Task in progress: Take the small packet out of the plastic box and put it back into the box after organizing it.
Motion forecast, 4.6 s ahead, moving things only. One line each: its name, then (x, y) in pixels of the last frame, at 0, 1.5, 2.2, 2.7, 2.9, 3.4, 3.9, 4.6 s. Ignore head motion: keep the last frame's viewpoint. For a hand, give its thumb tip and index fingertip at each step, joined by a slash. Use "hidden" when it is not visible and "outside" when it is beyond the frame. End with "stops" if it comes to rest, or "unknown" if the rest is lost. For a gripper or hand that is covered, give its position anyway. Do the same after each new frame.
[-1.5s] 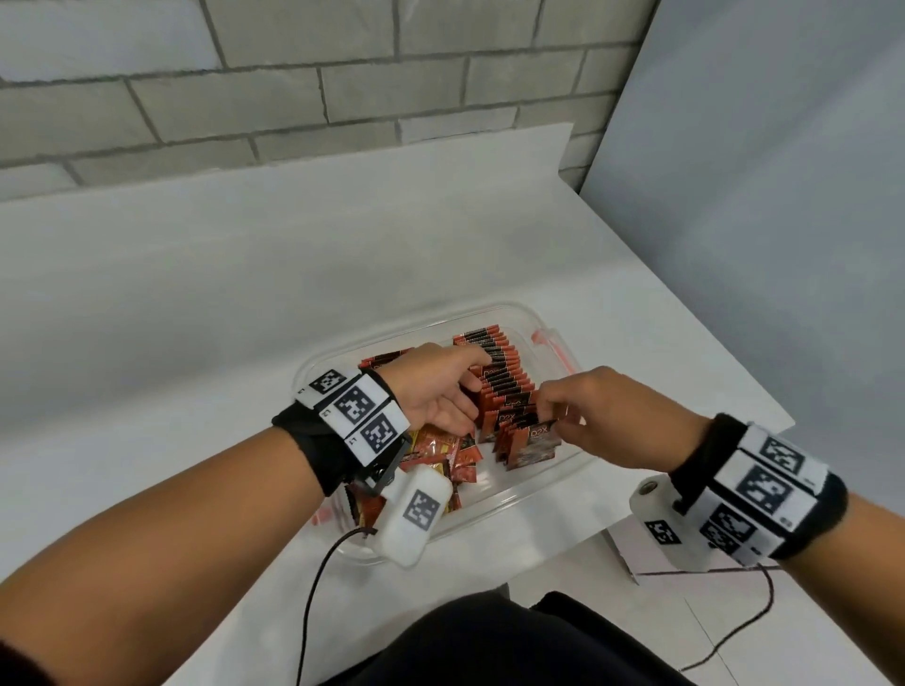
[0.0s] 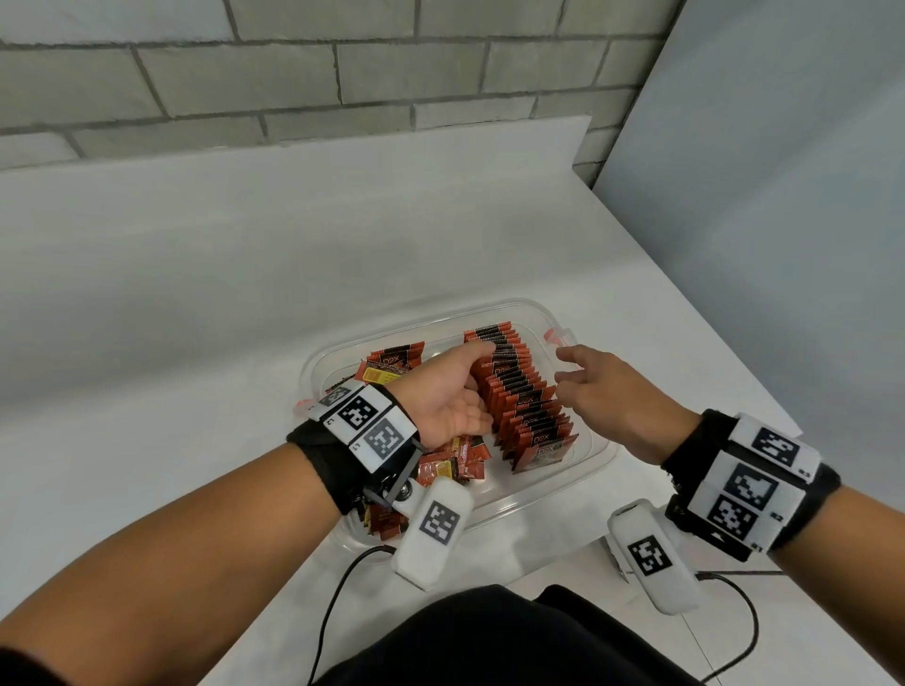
bunch of orange packets: hidden (415, 488) (415, 488) (399, 493) (402, 490) (408, 483) (397, 438) (381, 405)
left hand: (498, 351)/(479, 394) (301, 357)/(309, 342) (323, 389)/(321, 351) stops
right hand: (553, 386)/(552, 349) (426, 424)/(452, 418) (434, 451)/(414, 433) (383, 532)/(365, 472) (407, 525)/(361, 458) (411, 482)/(377, 457) (393, 446)/(366, 420) (375, 414)/(366, 359)

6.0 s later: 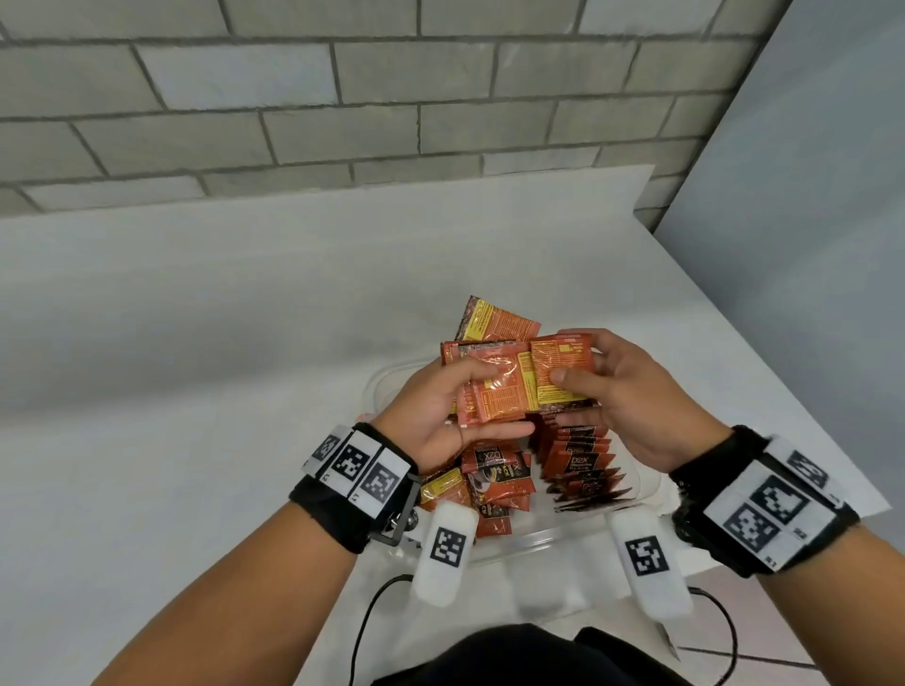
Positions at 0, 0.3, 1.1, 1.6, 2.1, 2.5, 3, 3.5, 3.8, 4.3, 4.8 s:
bunch of orange packets: (512, 368) (520, 373) (523, 365) (516, 367) (519, 375) (531, 368) (526, 361) (517, 375) (517, 372) (518, 373) (500, 376)
left hand: (505, 372)/(520, 355) (522, 386)/(532, 367) (503, 365)/(516, 355) (505, 353)/(518, 346) (504, 353)/(518, 354) (514, 358)/(527, 371) (546, 356)/(557, 341) (540, 361)/(548, 364) (547, 372)/(552, 360) (538, 361)/(551, 357) (541, 350)/(556, 352)
right hand: (546, 372)/(547, 339) (559, 364)/(560, 326) (566, 360)/(559, 344) (546, 370)/(538, 351) (546, 374)/(540, 352) (565, 360)/(551, 339) (534, 361)/(511, 337) (493, 433)/(482, 291) (492, 426)/(490, 284) (491, 420)/(498, 309) (562, 350)/(554, 331)

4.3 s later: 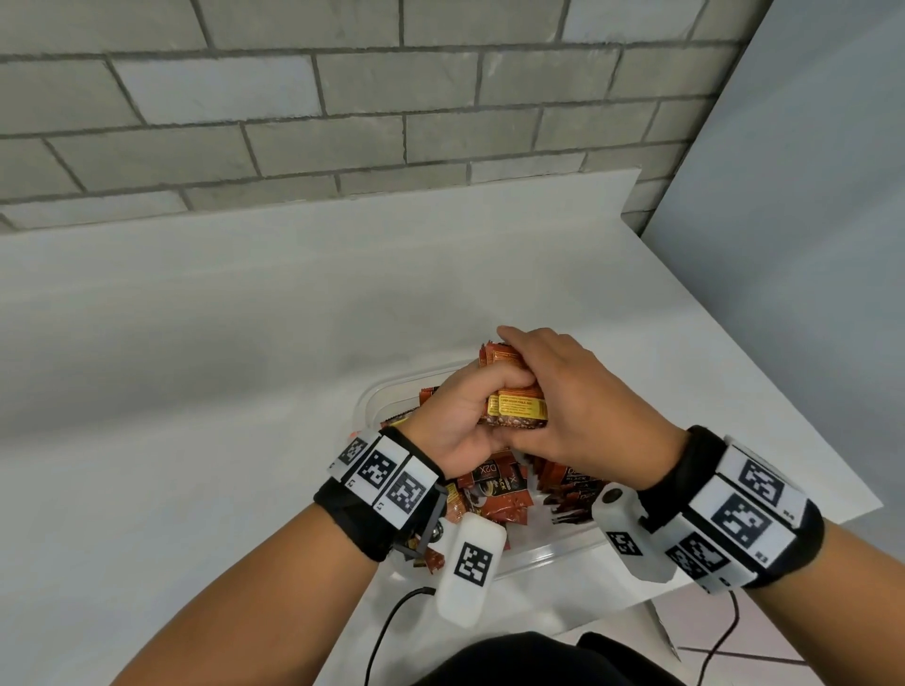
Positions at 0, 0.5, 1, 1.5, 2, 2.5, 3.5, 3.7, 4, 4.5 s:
bunch of orange packets: (512, 388) (494, 392) (482, 384) (478, 377) (482, 383) (484, 384) (492, 387) (499, 388) (514, 400) (491, 393)
orange and black coffee packet: hidden (536, 379) (529, 381) (535, 379) (603, 483) (593, 498) (582, 489) (586, 502) hidden hidden
left hand: (531, 375)/(544, 371) (534, 365)/(549, 365) (514, 378)/(524, 340) (514, 380)/(516, 335) (500, 357)/(509, 339) (503, 359)/(514, 341) (511, 375)/(519, 368) (517, 379)/(524, 366) (535, 395)/(544, 368) (507, 342)/(522, 350)
right hand: (486, 437)/(490, 322) (556, 362)/(546, 344) (541, 377)/(538, 343) (554, 375)/(545, 343) (613, 460)/(600, 462) (608, 506)/(593, 502) (588, 500)/(598, 492) (596, 508)/(607, 492) (553, 391)/(548, 343) (538, 387)/(544, 373)

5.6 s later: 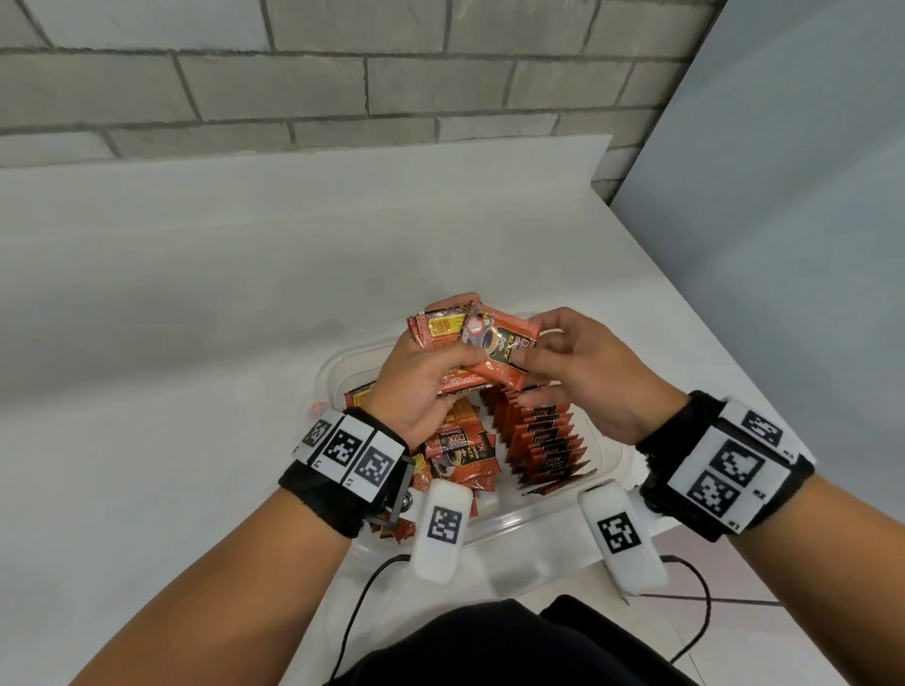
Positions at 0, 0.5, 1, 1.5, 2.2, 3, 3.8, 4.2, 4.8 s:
bunch of orange packets: (445, 347) (456, 350) (458, 352) (459, 350) (460, 354) (463, 363) (454, 363) (457, 360) (462, 361)
orange and black coffee packet: (499, 345) (572, 443) (560, 459) (550, 459) (551, 458) hidden hidden hidden hidden
orange and black coffee packet: hidden hidden hidden hidden hidden (497, 369) (494, 366) (569, 448) (556, 466)
left hand: (487, 353)/(493, 324) (481, 331)/(486, 307) (484, 333)/(489, 310) (484, 335)/(490, 314) (483, 334)/(492, 314) (498, 347)/(512, 336) (503, 370)/(507, 334) (486, 334)/(496, 321) (495, 342)/(500, 323)
right hand: (509, 354)/(511, 329) (580, 419)/(552, 412) (567, 462)/(543, 463) (569, 458)/(569, 474) (565, 462)/(560, 464) (511, 357)/(512, 327) (505, 353)/(488, 302) (574, 427)/(557, 426) (571, 460)/(555, 464)

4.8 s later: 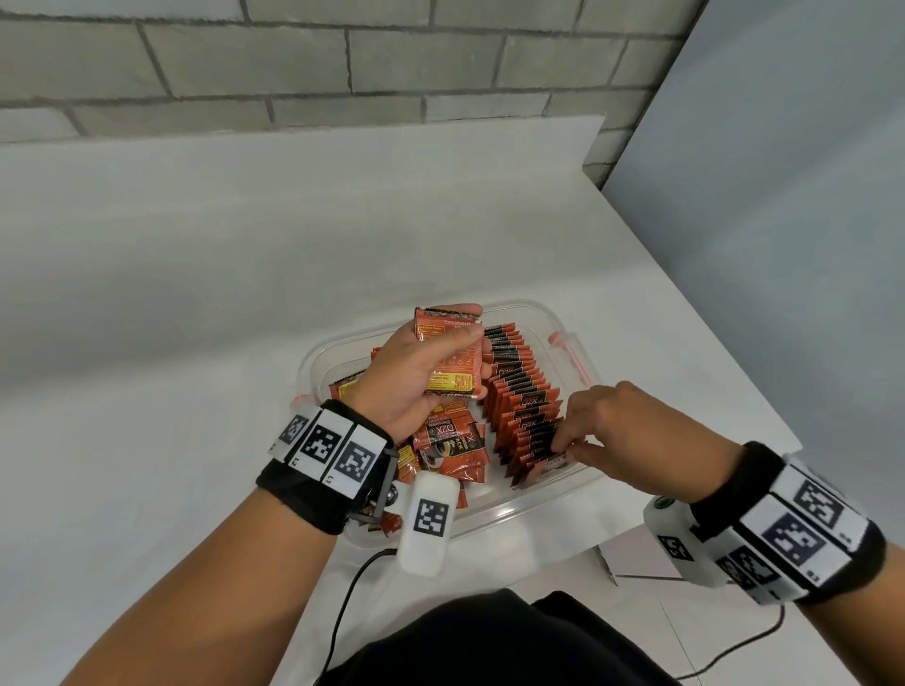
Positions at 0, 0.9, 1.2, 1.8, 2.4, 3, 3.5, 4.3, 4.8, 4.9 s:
bunch of orange packets: (450, 351) (451, 353) (454, 374) (486, 389) (483, 395) (474, 381) (480, 392) (465, 387) (475, 400) (477, 401)
left hand: (483, 331)/(488, 311) (484, 333)/(491, 315) (479, 351)/(486, 343) (508, 375)/(516, 368) (502, 380)/(513, 381) (490, 365)/(502, 366) (499, 375)/(514, 374) (483, 369)/(487, 367) (487, 387)/(494, 385) (488, 386)/(495, 383)
right hand: (561, 451)/(544, 454) (560, 453)/(554, 454) (557, 393)/(544, 379) (551, 391)/(544, 350) (550, 388)/(546, 350) (540, 392)/(544, 354) (536, 404)/(545, 369) stops

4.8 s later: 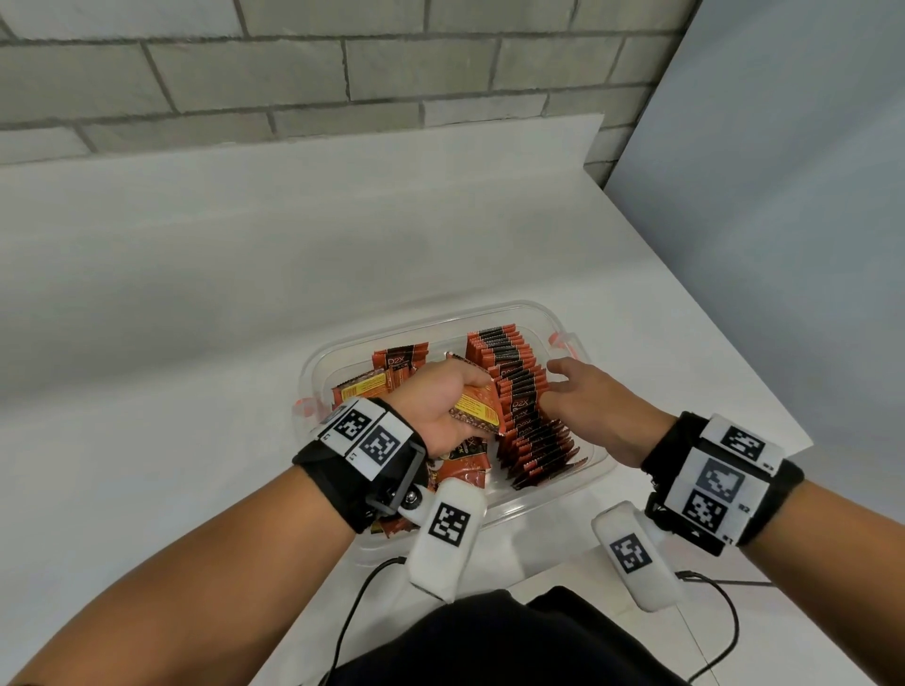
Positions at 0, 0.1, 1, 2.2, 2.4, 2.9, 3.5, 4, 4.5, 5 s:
bunch of orange packets: (475, 400) (477, 401) (457, 391) (483, 416) (484, 415) (477, 413) (238, 359) (249, 384) (245, 375) (249, 362)
small stack of orange packets: (362, 388) (362, 388) (362, 388) (362, 388) (362, 388) (362, 388) (362, 388) (348, 410) (351, 417) (395, 380)
left hand: (486, 387)/(494, 385) (487, 386)/(495, 384) (472, 373)/(481, 372) (497, 396)/(505, 395) (497, 397)/(507, 394) (497, 390)/(508, 390) (274, 317)/(287, 314) (269, 346)/(287, 335) (261, 330)/(285, 318) (265, 315)/(291, 301)
right hand: (538, 401)/(545, 364) (538, 402)/(544, 364) (536, 397)/(541, 359) (517, 340)/(533, 359) (521, 350)/(537, 364) (522, 359)/(540, 358) (406, 378)/(427, 385) (355, 402)/(387, 386) (363, 421)/(373, 414) (411, 384)/(401, 369)

